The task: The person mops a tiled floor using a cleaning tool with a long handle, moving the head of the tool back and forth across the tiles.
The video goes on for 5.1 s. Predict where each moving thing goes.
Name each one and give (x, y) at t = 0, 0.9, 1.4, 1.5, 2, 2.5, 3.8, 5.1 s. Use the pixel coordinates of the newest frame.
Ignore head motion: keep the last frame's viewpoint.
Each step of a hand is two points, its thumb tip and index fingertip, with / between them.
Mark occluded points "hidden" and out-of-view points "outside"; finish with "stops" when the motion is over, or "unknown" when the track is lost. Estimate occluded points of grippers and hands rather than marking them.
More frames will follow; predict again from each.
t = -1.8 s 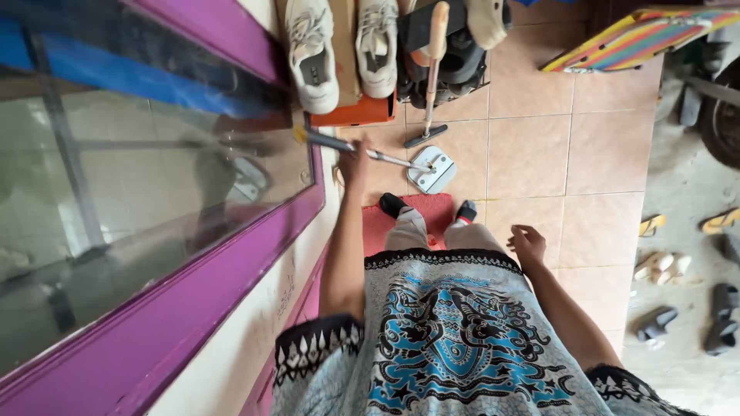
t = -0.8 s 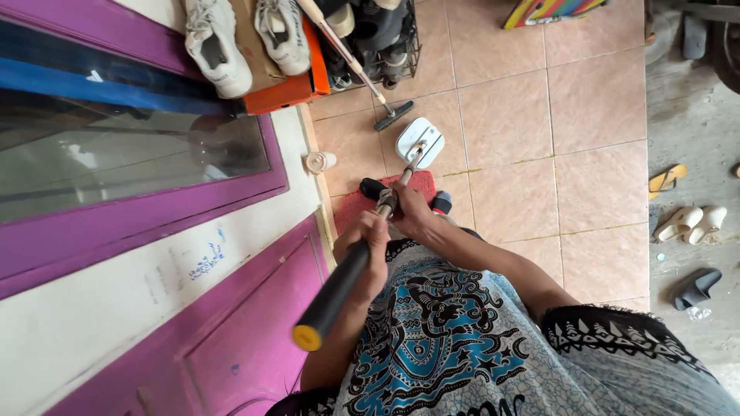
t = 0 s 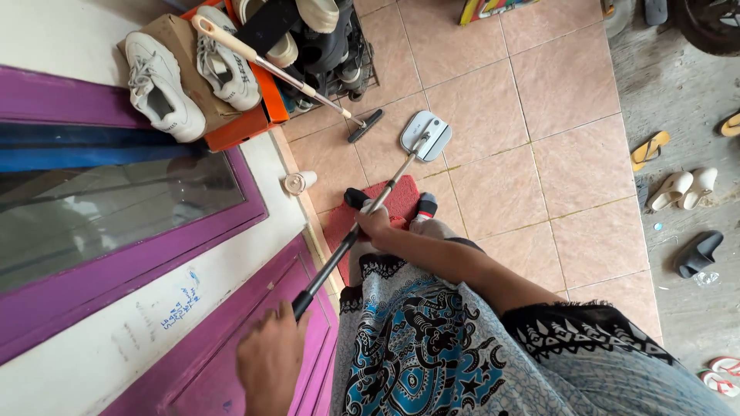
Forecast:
flat mop with long metal handle and white square head: (372, 209) (355, 162) (393, 137) (403, 126) (438, 111) (462, 108) (434, 107) (536, 66)
left hand: (310, 316)/(281, 321) (274, 232)/(254, 246) (312, 189)/(291, 196) (320, 175)/(298, 181) (330, 172)/(318, 157) (345, 156)/(338, 157) (286, 162)/(321, 133) (424, 109)/(405, 105)
right hand: (355, 213)/(359, 213) (400, 192)/(400, 192) (410, 190)/(412, 188) (409, 184)/(411, 181) (403, 151)/(406, 109) (417, 139)/(418, 131) (369, 124)/(372, 131) (495, 130)/(489, 129)

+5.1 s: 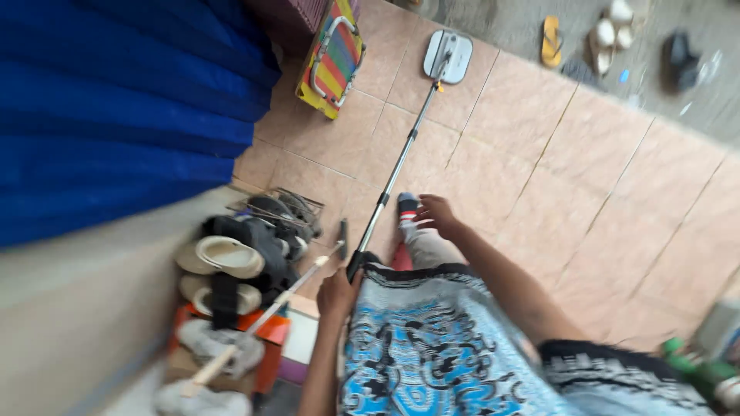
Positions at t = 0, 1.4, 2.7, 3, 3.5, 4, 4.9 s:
flat mop with long metal handle and white square head: (402, 159) (367, 239) (353, 268) (369, 221) (368, 165) (340, 148) (341, 200)
left hand: (362, 268)/(348, 269) (329, 361)/(315, 353) (305, 413)/(288, 398) (322, 332)/(311, 321) (311, 277)/(299, 258) (274, 246)/(256, 230) (307, 338)/(305, 303)
right hand: (423, 201)/(419, 198) (359, 260)/(369, 257) (358, 249)/(360, 259) (376, 199)/(373, 209) (382, 156)/(381, 166) (350, 158)/(353, 164) (357, 193)/(363, 197)

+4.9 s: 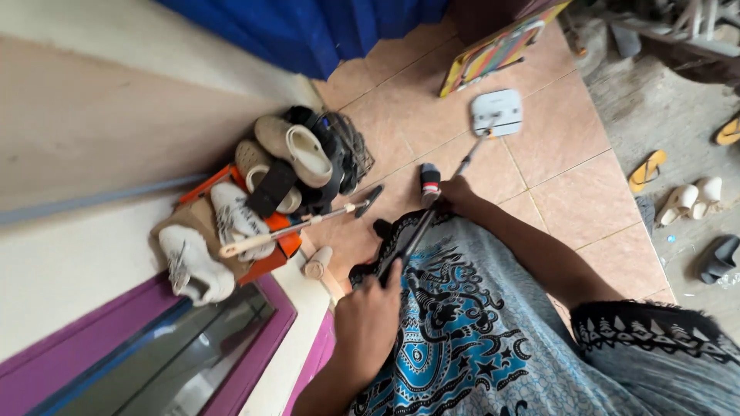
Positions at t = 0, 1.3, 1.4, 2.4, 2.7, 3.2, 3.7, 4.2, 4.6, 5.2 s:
flat mop with long metal handle and white square head: (446, 188) (507, 122) (506, 122) (466, 178) (443, 207) (463, 232) (550, 197) (676, 214) (716, 224) (581, 219)
left hand: (381, 292)/(394, 261) (456, 182)/(452, 166) (452, 184)/(449, 168) (397, 263)/(396, 242) (367, 293)/(367, 270) (386, 301)/(392, 279) (446, 244)/(454, 223) (564, 305)/(591, 292) (608, 323)/(628, 315) (599, 225)/(611, 241)
right hand: (437, 186)/(439, 192) (476, 175)/(487, 171) (479, 176)/(489, 170) (449, 200)/(427, 200) (422, 210)/(408, 216) (439, 226)/(431, 230) (488, 201)/(501, 193) (507, 194)/(520, 196) (598, 230)/(569, 217) (545, 250)/(545, 235)

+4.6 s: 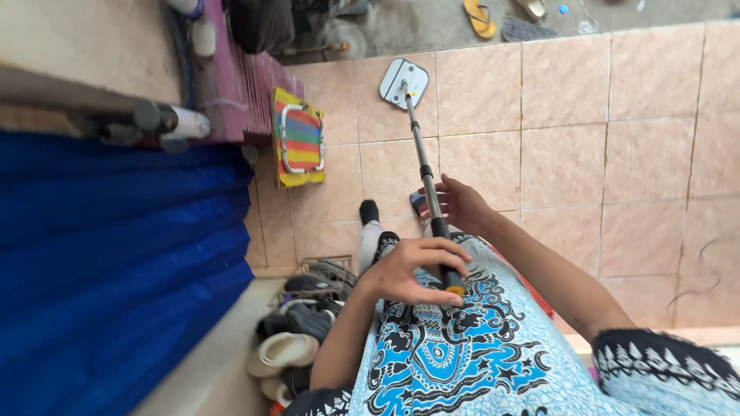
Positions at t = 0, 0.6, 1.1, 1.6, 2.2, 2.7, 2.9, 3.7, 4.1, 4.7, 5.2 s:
flat mop with long metal handle and white square head: (424, 168) (422, 196) (439, 236) (460, 203) (535, 236) (507, 188) (514, 185) (545, 208) (538, 192) (644, 254) (648, 252)
left hand: (455, 305)/(463, 278) (383, 252)/(410, 238) (417, 204)/(424, 209) (427, 205)/(427, 209) (468, 195)/(467, 195) (461, 187)/(460, 187) (457, 198)/(457, 192) (497, 206)/(511, 194) (525, 225)/(521, 215) (613, 297)/(590, 272) (602, 274)/(587, 268)
right hand: (444, 179)/(423, 193) (426, 248)/(424, 227) (439, 321)/(460, 304) (462, 257)/(471, 236) (547, 318)/(547, 288) (519, 249)/(520, 223) (532, 257)/(530, 234) (542, 269)/(547, 241) (549, 254)/(555, 228) outside outside

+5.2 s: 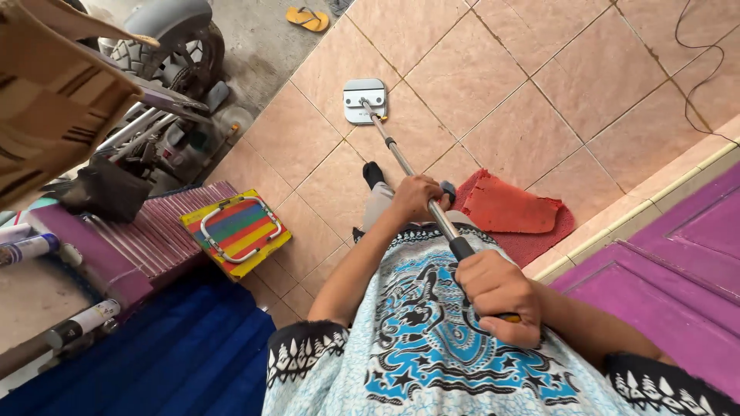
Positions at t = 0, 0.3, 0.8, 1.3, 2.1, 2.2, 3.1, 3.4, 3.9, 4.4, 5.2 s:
flat mop with long metal handle and white square head: (416, 181) (393, 161) (314, 90) (312, 95) (372, 145) (375, 144) (370, 127) (358, 119) (398, 173) (358, 140) (429, 95)
left hand: (446, 199)/(434, 202) (434, 184)/(426, 185) (368, 102)/(361, 112) (363, 114)/(357, 118) (423, 158)/(409, 162) (423, 165)/(415, 166) (405, 142)/(395, 149) (388, 121)/(381, 129) (428, 166)/(420, 176) (392, 150)/(385, 156) (427, 114)/(425, 113)
right hand: (491, 324)/(506, 309) (464, 301)/(467, 287) (319, 170)/(336, 173) (326, 176)/(333, 183) (413, 240)/(420, 246) (420, 242)/(425, 248) (392, 215)/(405, 224) (371, 188)/(384, 201) (429, 265)/(445, 280) (383, 248)/(398, 243) (564, 179)/(574, 183)

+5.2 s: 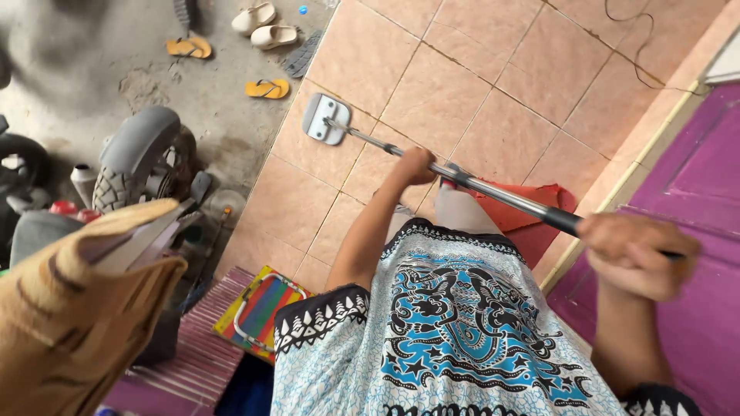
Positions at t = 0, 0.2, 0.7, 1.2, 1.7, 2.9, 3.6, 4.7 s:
flat mop with long metal handle and white square head: (442, 171) (485, 178) (462, 123) (555, 96) (565, 82) (470, 95) (536, 152) (598, 113)
left hand: (431, 172)/(428, 170) (477, 182)/(470, 180) (428, 142)/(423, 140) (510, 115)/(504, 115) (522, 108)/(517, 103) (446, 111)/(443, 109) (504, 161)/(500, 156) (537, 124)/(537, 123)
right hand: (625, 256)/(638, 259) (709, 266)/(710, 285) (640, 129)/(645, 140) outside outside (610, 169)/(606, 174) (732, 293)/(700, 294) outside

